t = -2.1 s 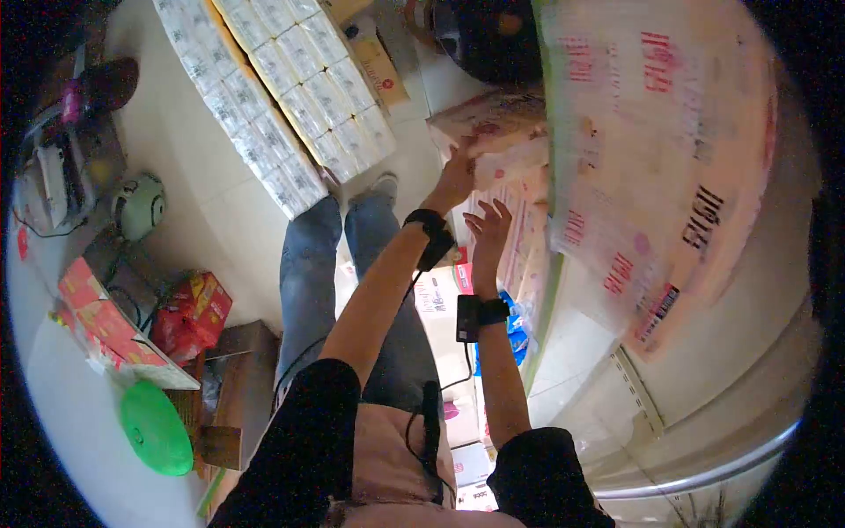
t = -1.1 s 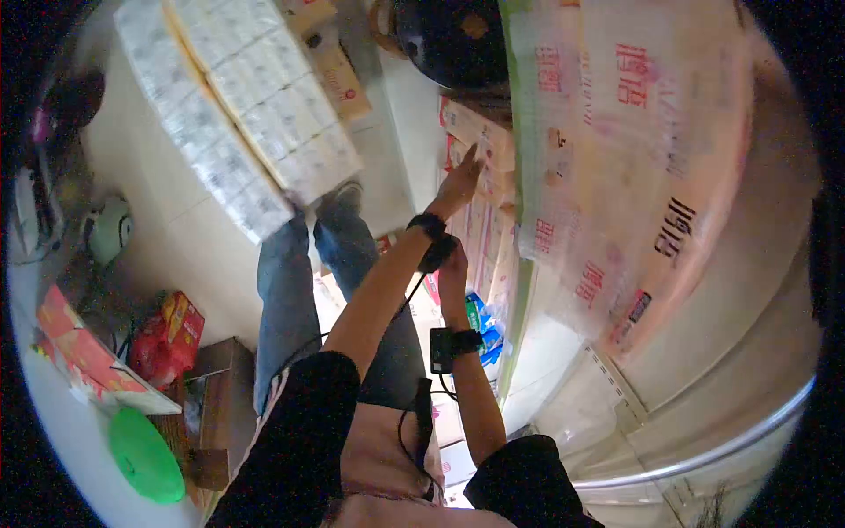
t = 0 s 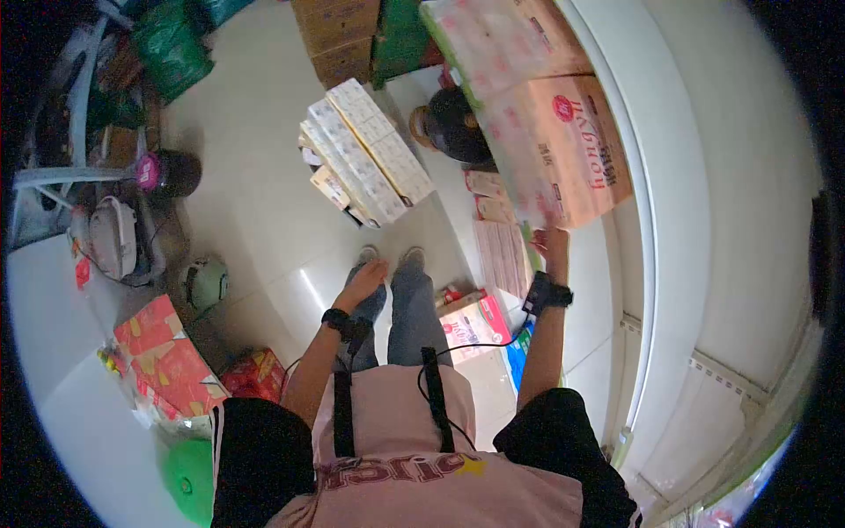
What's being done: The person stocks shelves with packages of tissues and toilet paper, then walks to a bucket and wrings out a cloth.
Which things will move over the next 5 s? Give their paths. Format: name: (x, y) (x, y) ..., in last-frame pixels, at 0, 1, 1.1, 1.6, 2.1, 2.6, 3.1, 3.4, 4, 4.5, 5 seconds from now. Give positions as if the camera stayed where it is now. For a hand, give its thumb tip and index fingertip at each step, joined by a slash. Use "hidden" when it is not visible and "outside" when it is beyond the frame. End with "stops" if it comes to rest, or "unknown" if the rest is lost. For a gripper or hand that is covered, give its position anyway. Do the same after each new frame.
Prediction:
peach Hongyu tissue multipack: (561, 152) (534, 251) (526, 268) (460, 389) (454, 329) (448, 259) (445, 262) (446, 269) (478, 227) (481, 226) (479, 219)
left hand: (384, 267)/(385, 273) (441, 191)/(461, 206) (455, 194)/(472, 213) (435, 343)/(446, 359) (426, 283)/(433, 297) (434, 231)/(439, 238) (445, 227)/(447, 233) (435, 243)/(439, 242) (470, 224)/(473, 200) (471, 244)/(478, 218) (467, 234)/(472, 211)
right hand: (548, 215)/(538, 223) (517, 355)/(507, 364) (510, 374)/(500, 385) (479, 447)/(483, 446) (462, 400)/(475, 400) (457, 314)/(450, 318) (442, 312)/(434, 308) (445, 318)/(438, 315) (505, 270)/(497, 269) (501, 272)/(497, 264) (497, 288)/(495, 282)

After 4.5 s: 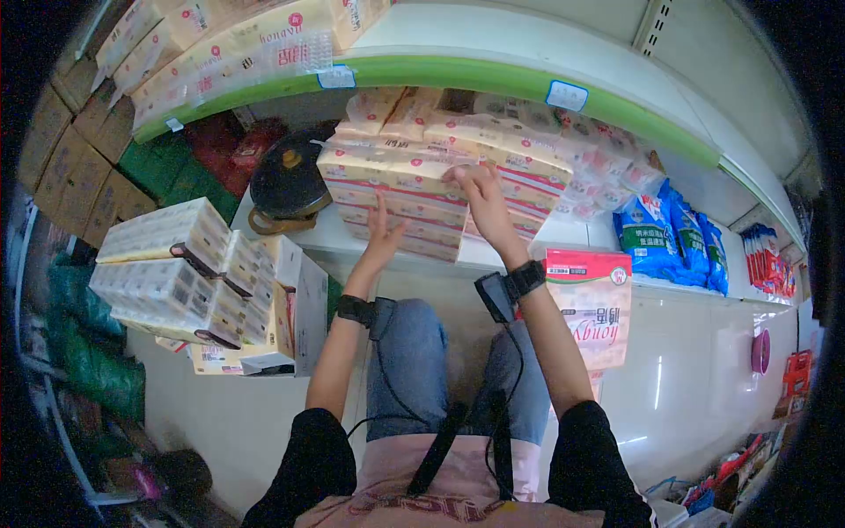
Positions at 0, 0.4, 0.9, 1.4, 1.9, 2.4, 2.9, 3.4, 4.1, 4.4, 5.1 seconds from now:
pink-striped tissue multipack: (257, 53) (257, 53) (257, 53) (247, 21) outside outside (559, 64) (531, 85) (543, 331) (500, 239) (409, 146)
left hand: (411, 223)/(377, 192) (391, 220)/(363, 197) (382, 242)/(356, 218) (372, 325)/(359, 286) (373, 337)/(397, 303) (229, 18)/(359, 20) (334, 7)/outside (332, 227)/(325, 167) (440, 393)/(422, 332) (376, 286)/(379, 249) (301, 157)/(319, 145)
right hand: (464, 173)/(452, 181) (497, 198)/(487, 199) (339, 76)/(357, 64) (320, 8)/(331, 17) outside (723, 28)/(698, 16) (702, 138)/(656, 126) (685, 230)/(640, 192) (577, 448)/(591, 412) (573, 353)/(568, 319) (504, 137)/(485, 136)

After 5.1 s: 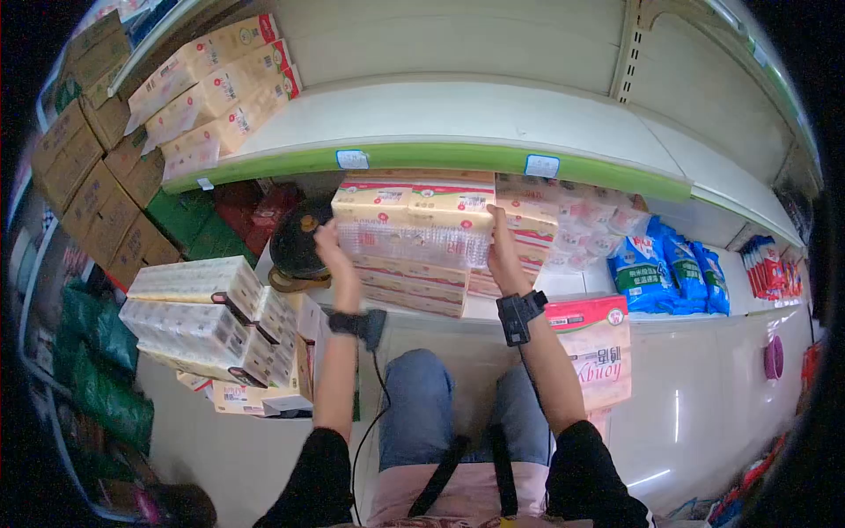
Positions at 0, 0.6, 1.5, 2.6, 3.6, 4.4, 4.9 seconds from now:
pink-striped tissue multipack: (415, 218) (403, 215) (397, 209) stops
peach Hongyu tissue multipack: (594, 350) (594, 350) (597, 356) (618, 263) stops
peach Hongyu tissue multipack: (583, 431) (583, 431) (583, 431) (583, 431) (583, 431) (572, 397) (573, 397)
left hand: (323, 226)/(337, 215) (386, 227)/(348, 226) (505, 350)/(506, 336) (521, 396)/(526, 391) (525, 405)/(528, 401) (521, 396)/(525, 394) (510, 393)/(512, 389)
right hand: (493, 206)/(478, 206) (505, 265)/(496, 268) (586, 399)/(569, 400) (613, 259)/(619, 263) (611, 355)/(619, 338) (582, 449)/(574, 452) (585, 440)/(575, 439)

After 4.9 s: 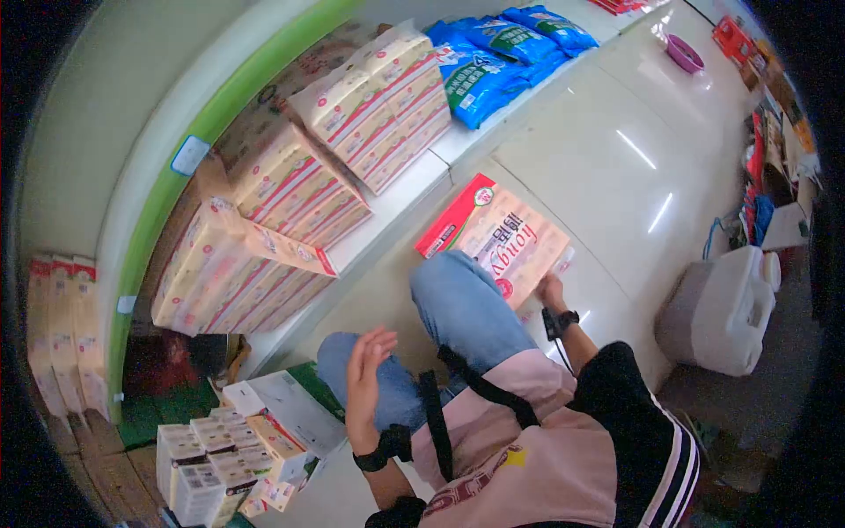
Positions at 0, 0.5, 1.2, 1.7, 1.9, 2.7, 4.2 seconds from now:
peach Hongyu tissue multipack: (499, 240) (508, 206) (423, 178) (363, 167) (321, 154) (270, 147) hidden
left hand: (375, 343)/(384, 330) (437, 332)/(447, 317) (325, 251)/(350, 219) (265, 206)/(284, 187) (224, 194)/(245, 173) (226, 251)/(185, 246) unknown
right hand: (549, 266)/(538, 272) (521, 164)/(514, 171) (614, 216)/(591, 185) (497, 171)/(472, 166) (414, 144)/(406, 156) (288, 128)/(283, 139) (56, 416)/(65, 415)

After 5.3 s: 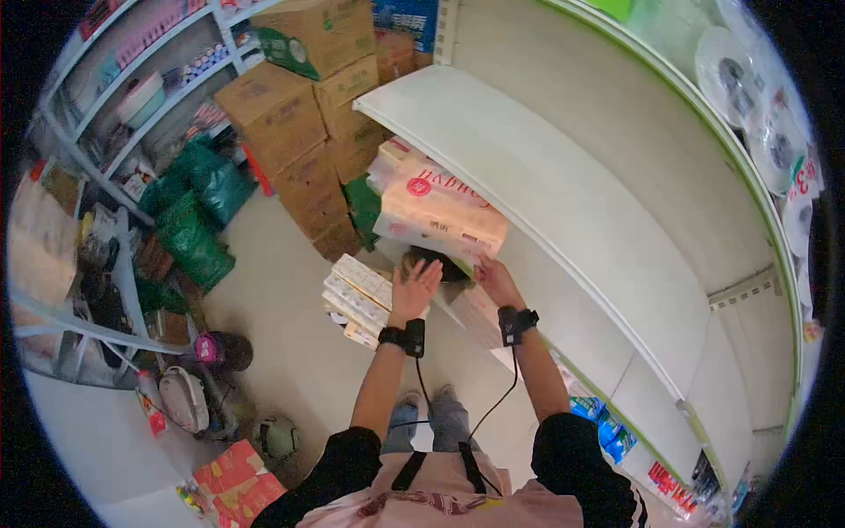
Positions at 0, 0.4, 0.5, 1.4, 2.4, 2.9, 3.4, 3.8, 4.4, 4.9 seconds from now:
peach Hongyu tissue multipack: (442, 211) (483, 275) (493, 353) (521, 474) (528, 509) (526, 508) (572, 460) (582, 437) (583, 425) (583, 419)
left hand: (396, 264)/(426, 259) (423, 303)/(444, 301) (434, 341)/(452, 345) (479, 455)/(477, 465) (526, 485)/(519, 490) (528, 485)/(518, 486) (567, 436)/(559, 434) (580, 416)/(574, 408) (579, 416)/(574, 409) (584, 416)/(583, 409)
right hand: (483, 256)/(479, 260) (542, 347)/(528, 344) (552, 414)/(544, 409) (523, 517)/(517, 516) outside outside (560, 500)/(560, 494) (574, 471)/(573, 466) (589, 446)/(587, 442) (593, 434)/(590, 428)

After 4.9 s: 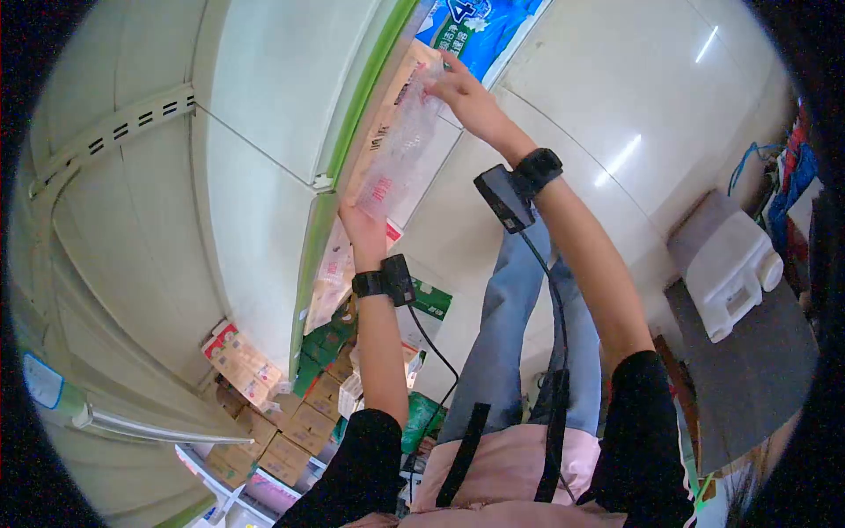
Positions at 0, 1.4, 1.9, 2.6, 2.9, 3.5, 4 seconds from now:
peach Hongyu tissue multipack: (393, 132) (400, 129) (389, 114) (389, 114) (389, 114) hidden hidden
pink-striped tissue multipack: (243, 366) (243, 366) (243, 366) (243, 366) (243, 366) (243, 366) (257, 381)
left hand: (359, 178)/(359, 160) (342, 216)/(369, 198) (382, 306)/(405, 281) (413, 396)/(419, 389) (387, 427)/(389, 420) (398, 462)/(395, 456) (280, 424)/(276, 416)
right hand: (430, 85)/(421, 89) (583, 225)/(570, 235) (582, 278)/(569, 279) (462, 338)/(467, 339) (357, 386)/(364, 384) (269, 393)/(270, 386) (262, 411)/(268, 410)

